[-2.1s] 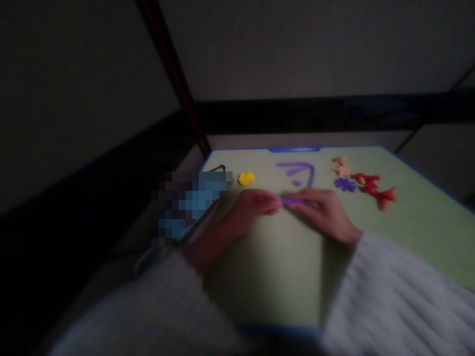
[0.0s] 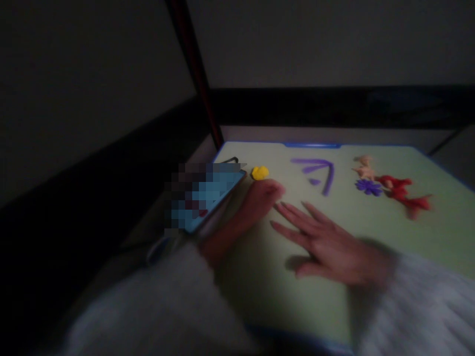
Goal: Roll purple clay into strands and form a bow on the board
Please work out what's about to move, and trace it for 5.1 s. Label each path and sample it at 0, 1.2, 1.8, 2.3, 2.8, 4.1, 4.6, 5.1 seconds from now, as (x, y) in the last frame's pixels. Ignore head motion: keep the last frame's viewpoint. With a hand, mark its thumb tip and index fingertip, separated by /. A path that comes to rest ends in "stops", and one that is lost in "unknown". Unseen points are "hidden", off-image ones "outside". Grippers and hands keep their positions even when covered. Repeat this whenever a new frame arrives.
purple clay strand: hidden hidden (308, 224) (301, 217) (306, 225) stops
left hand: (281, 191)/(283, 193) (283, 197)/(285, 201) (287, 197)/(290, 201) (290, 208)/(298, 210) (293, 217)/(301, 207) (294, 216)/(301, 211) (296, 217)/(303, 211) (292, 207)/(295, 190)
right hand: (292, 276)/(274, 226) (300, 273)/(285, 222) (308, 246)/(300, 203) (308, 274)/(299, 216) (314, 274)/(301, 218) (320, 276)/(304, 229) (317, 264)/(305, 220) (310, 262)/(297, 217)

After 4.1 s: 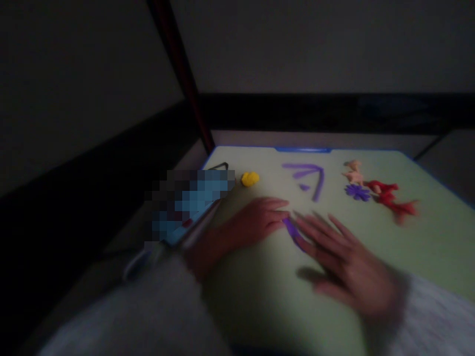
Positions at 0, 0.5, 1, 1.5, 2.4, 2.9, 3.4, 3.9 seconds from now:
left hand: (284, 222)/(292, 217) (286, 224)/(294, 217) (282, 214)/(286, 195) (274, 204)/(278, 192) (282, 213)/(288, 207) (284, 217)/(288, 213) (283, 214)/(286, 213) (282, 218)/(283, 205)
right hand: (310, 286)/(294, 237) (306, 273)/(294, 227) (300, 271)/(287, 224) (291, 250)/(282, 214) (299, 226)/(287, 208) (310, 212)/(295, 212) (305, 218)/(292, 218) (296, 223)/(284, 214)

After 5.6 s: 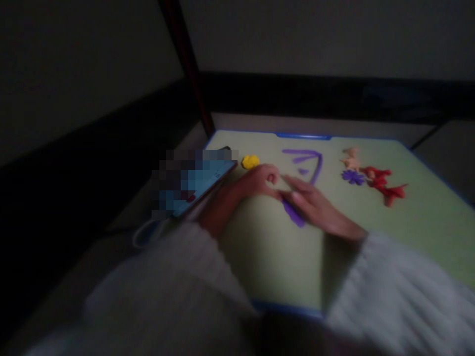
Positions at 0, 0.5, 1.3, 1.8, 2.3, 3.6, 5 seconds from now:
left hand: (282, 199)/(274, 186) (282, 197)/(273, 187) (286, 188)/(272, 185) (285, 185)/(271, 184) (285, 189)/(284, 188) (295, 224)/(302, 216) (286, 197)/(286, 193)
right hand: (292, 196)/(278, 183) (294, 220)/(282, 196) (290, 236)/(281, 199) (288, 234)/(283, 197) (304, 226)/(292, 197) (318, 209)/(303, 202) (316, 261)/(294, 219)

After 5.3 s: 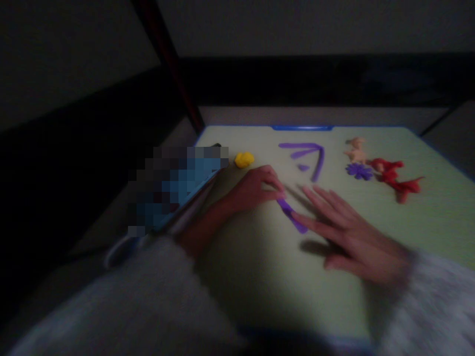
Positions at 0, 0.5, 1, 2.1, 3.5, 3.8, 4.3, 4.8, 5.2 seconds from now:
left hand: (285, 196)/(285, 194) (284, 194)/(283, 194) (281, 185)/(279, 191) (275, 171)/(274, 179) (278, 191)/(281, 190) (280, 194)/(282, 194) (278, 192)/(279, 192) (277, 192)/(278, 190) (276, 189)/(277, 187)
right hand: (316, 274)/(293, 218) (317, 270)/(295, 220) (325, 268)/(299, 218) (287, 219)/(282, 185) (294, 202)/(285, 194) stops

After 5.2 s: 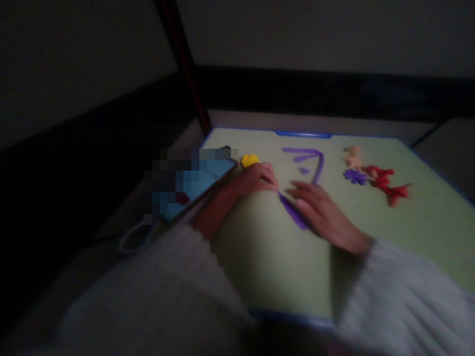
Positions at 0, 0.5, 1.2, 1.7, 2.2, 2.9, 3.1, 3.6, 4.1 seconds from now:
left hand: (278, 190)/(279, 189) (277, 174)/(277, 176) (278, 176)/(278, 177) (278, 177)/(279, 178) (279, 179)/(278, 179) (279, 178)/(279, 178) (279, 179)/(279, 179) (281, 182)/(281, 180) (287, 203)/(290, 185)
right hand: (297, 203)/(286, 194) (279, 218)/(276, 187) (279, 223)/(279, 190) (284, 235)/(279, 192) (283, 223)/(280, 197) (281, 228)/(277, 195) (284, 234)/(277, 200) (294, 220)/(287, 192) (286, 225)/(280, 197)

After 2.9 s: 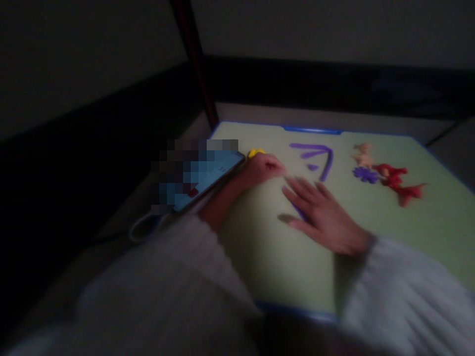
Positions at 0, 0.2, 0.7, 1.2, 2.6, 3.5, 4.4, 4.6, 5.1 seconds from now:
left hand: (285, 173)/(286, 173) (285, 174)/(286, 174) (288, 177)/(288, 175) (293, 199)/(296, 181) (290, 199)/(295, 177) (291, 198)/(295, 194) (290, 201)/(293, 193) (289, 201)/(293, 193) (287, 176)/(290, 178)
right hand: (287, 223)/(283, 190) (289, 229)/(283, 195) (301, 215)/(294, 187) (292, 220)/(286, 192) (295, 226)/(288, 191) (305, 214)/(293, 195) (291, 227)/(286, 196) (293, 230)/(286, 201) (293, 220)/(288, 187)

